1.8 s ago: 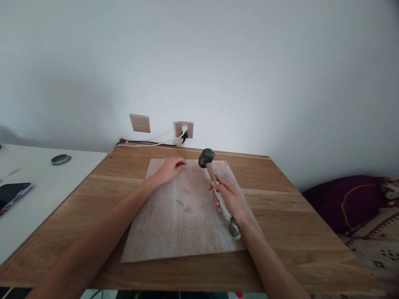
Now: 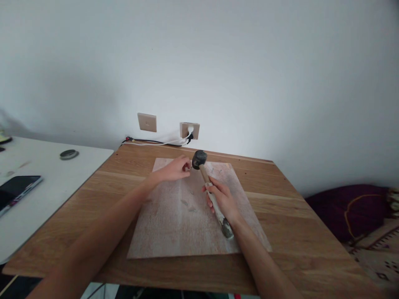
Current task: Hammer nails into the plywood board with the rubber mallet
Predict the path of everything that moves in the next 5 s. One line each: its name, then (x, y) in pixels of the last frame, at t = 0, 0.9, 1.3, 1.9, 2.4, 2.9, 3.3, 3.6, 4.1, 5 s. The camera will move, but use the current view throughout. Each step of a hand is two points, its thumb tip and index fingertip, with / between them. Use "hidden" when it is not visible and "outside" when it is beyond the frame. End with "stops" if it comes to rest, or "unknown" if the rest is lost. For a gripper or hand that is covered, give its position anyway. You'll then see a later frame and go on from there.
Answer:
rubber mallet: (211, 193) (213, 194) (212, 194) (210, 193) (203, 192) (200, 194) (207, 192) (207, 193) (205, 193) (203, 193)
left hand: (187, 175)/(189, 172) (183, 168)/(186, 168) (184, 168)/(186, 168) (184, 170)/(186, 170) (184, 170)/(186, 166) (179, 169)/(183, 162) (185, 209)/(192, 208) (186, 206)/(189, 210) (178, 168)/(181, 170) (176, 170)/(184, 166)
right hand: (206, 187)/(202, 184) (207, 187)/(205, 188) (207, 187)/(205, 187) (205, 188)/(203, 187) (199, 187)/(196, 186) (195, 189)/(190, 187) (200, 185)/(199, 186) (201, 186)/(199, 185) (199, 186)/(198, 186) (197, 187)/(194, 184)

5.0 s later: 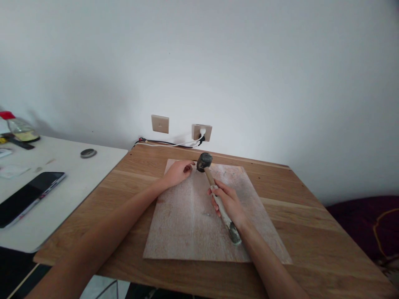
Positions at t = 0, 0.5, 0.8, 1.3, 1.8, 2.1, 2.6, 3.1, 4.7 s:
rubber mallet: (217, 196) (212, 194) (212, 193) (210, 194) (211, 194) (222, 190) (224, 190) (218, 192) (225, 212)
small metal nail: hidden (208, 213) (208, 213) (208, 213) (208, 213) (206, 214) (195, 170) (185, 168) (186, 161)
left hand: (188, 171)/(195, 167) (191, 170)/(193, 165) (191, 170)/(195, 165) (190, 171)/(193, 165) (186, 169)/(189, 164) (205, 212)/(211, 206) (192, 175)/(195, 177) (186, 170)/(186, 170) (185, 171)/(186, 164)
right hand: (211, 189)/(207, 186) (205, 187)/(200, 183) (206, 187)/(201, 182) (204, 188)/(199, 183) (205, 188)/(201, 183) (217, 182)/(213, 183) (218, 182)/(215, 183) (213, 185)/(209, 182) (223, 201)/(221, 205)

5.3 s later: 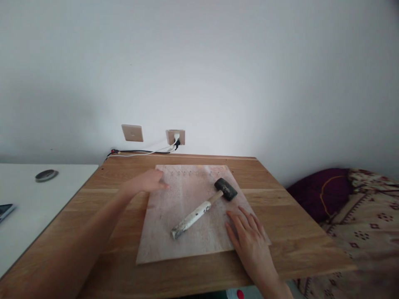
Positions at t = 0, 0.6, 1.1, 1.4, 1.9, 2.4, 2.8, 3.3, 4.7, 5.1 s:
plywood board: (196, 208) (250, 194) (204, 193) (177, 201) stops
right hand: (230, 225)/(228, 215) (300, 216)/(297, 206) (253, 224)/(249, 210) (230, 215)/(227, 211) (198, 170)/(199, 170) (201, 157)/(201, 161) (189, 168)/(192, 168) (190, 160)/(192, 168) (188, 159)/(188, 167) (171, 164)/(167, 164)

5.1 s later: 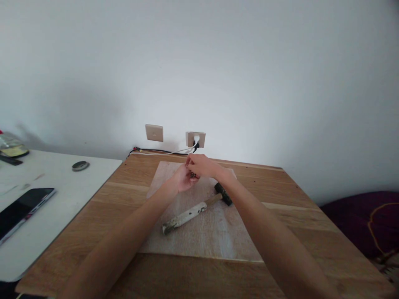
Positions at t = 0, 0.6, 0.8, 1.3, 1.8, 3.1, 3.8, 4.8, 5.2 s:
rubber mallet: (203, 206) (203, 206) (203, 206) (203, 206) (203, 206) (203, 206) (240, 233) (256, 221) (258, 221)
plywood board: (195, 205) (195, 205) (195, 205) (195, 205) (197, 208) (175, 207) (210, 215) stops
bunch of small nails: hidden (187, 176) (187, 179) (186, 188) (199, 203) stops
right hand: (191, 166)/(186, 166) (185, 160)/(180, 159) (191, 159)/(188, 158) (223, 186)/(218, 181) (243, 237)/(239, 223) (231, 230)/(229, 224) (232, 224)/(232, 210) (250, 214)/(246, 203) (251, 211)/(245, 205)

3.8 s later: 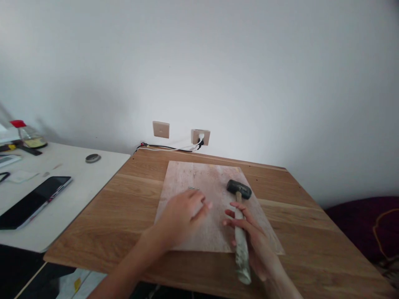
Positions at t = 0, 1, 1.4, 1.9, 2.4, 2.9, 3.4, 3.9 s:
rubber mallet: (240, 226) (256, 217) (259, 217) (251, 197) (248, 199) (250, 199) stops
small metal nail: hidden hidden hidden hidden hidden hidden (217, 182) (226, 168)
left hand: (206, 206)/(205, 206) (228, 172)/(232, 173) (228, 175)/(232, 174) (228, 175)/(231, 170) (225, 173)/(228, 171) (197, 196)/(201, 197) (210, 189)/(215, 189) (222, 171)/(226, 171)
right hand: (233, 215)/(234, 204) (251, 209)/(247, 199) (252, 206)/(246, 201) (246, 191)/(242, 190) (244, 192)/(239, 188) (246, 192)/(244, 193) (246, 191)/(245, 193) (248, 190)/(250, 194)

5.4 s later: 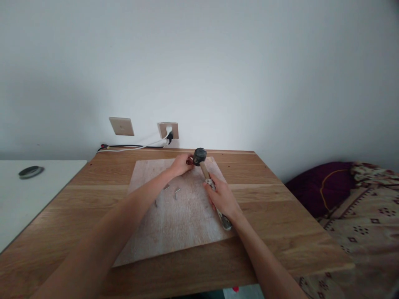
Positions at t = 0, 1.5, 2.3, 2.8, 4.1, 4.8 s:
rubber mallet: (211, 186) (213, 187) (204, 189) (206, 190) (197, 184) (196, 185)
left hand: (193, 167)/(196, 160) (185, 167)/(190, 166) (186, 168)/(190, 160) (175, 197)/(181, 202) (179, 168)/(182, 161) (180, 168)/(183, 160)
right hand: (204, 184)/(201, 179) (205, 182)/(206, 184) (198, 186)/(196, 178) (199, 186)/(198, 178) (191, 183)/(188, 177) (190, 184)/(189, 176)

